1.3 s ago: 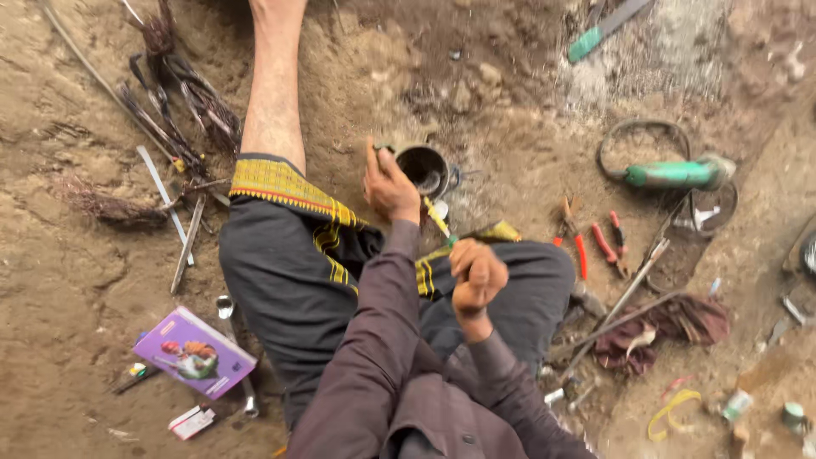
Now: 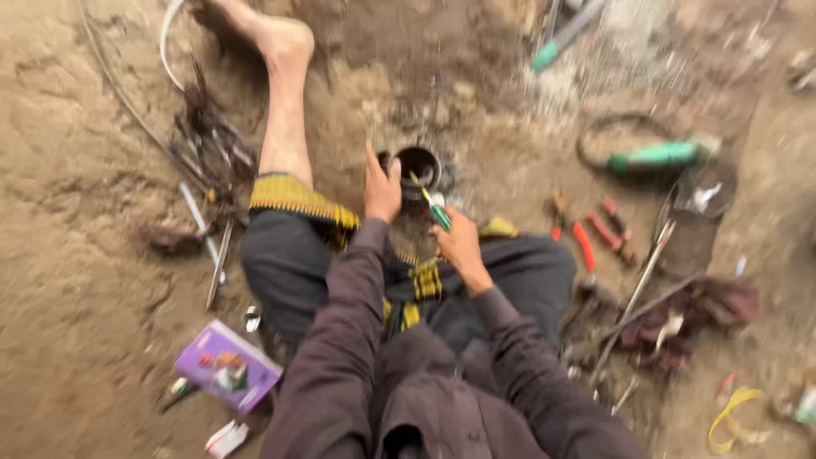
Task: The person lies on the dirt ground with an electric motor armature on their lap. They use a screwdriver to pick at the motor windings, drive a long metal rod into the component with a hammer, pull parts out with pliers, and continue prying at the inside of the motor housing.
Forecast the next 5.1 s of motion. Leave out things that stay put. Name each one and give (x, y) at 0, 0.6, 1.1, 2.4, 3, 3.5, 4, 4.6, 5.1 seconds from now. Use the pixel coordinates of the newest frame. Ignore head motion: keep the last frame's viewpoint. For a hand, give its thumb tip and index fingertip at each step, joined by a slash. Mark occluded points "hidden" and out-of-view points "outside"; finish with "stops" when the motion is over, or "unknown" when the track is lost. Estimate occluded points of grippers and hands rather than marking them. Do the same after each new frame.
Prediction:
green-handled screwdriver with yellow shaft: (431, 204) (467, 225) (448, 249) (410, 248) (421, 275) (382, 241) (370, 242) (384, 257) (382, 237)
round metal motor housing: (414, 171) (410, 177) (408, 191) (404, 212) (425, 225) (425, 225) (409, 194) stops
left hand: (397, 153)/(364, 134) (393, 170)/(395, 139) (392, 197)/(381, 183) (394, 215)/(374, 198) (418, 267)/(416, 259) (392, 244)/(374, 252) (363, 238)/(357, 253) (378, 262)/(367, 284) (376, 236)/(360, 259)
right hand: (438, 220)/(447, 202) (481, 244)/(480, 222) (463, 268)/(461, 247) (409, 257)/(409, 257) (386, 307)/(406, 253) (446, 175)/(462, 159) (404, 143)/(404, 149) stops

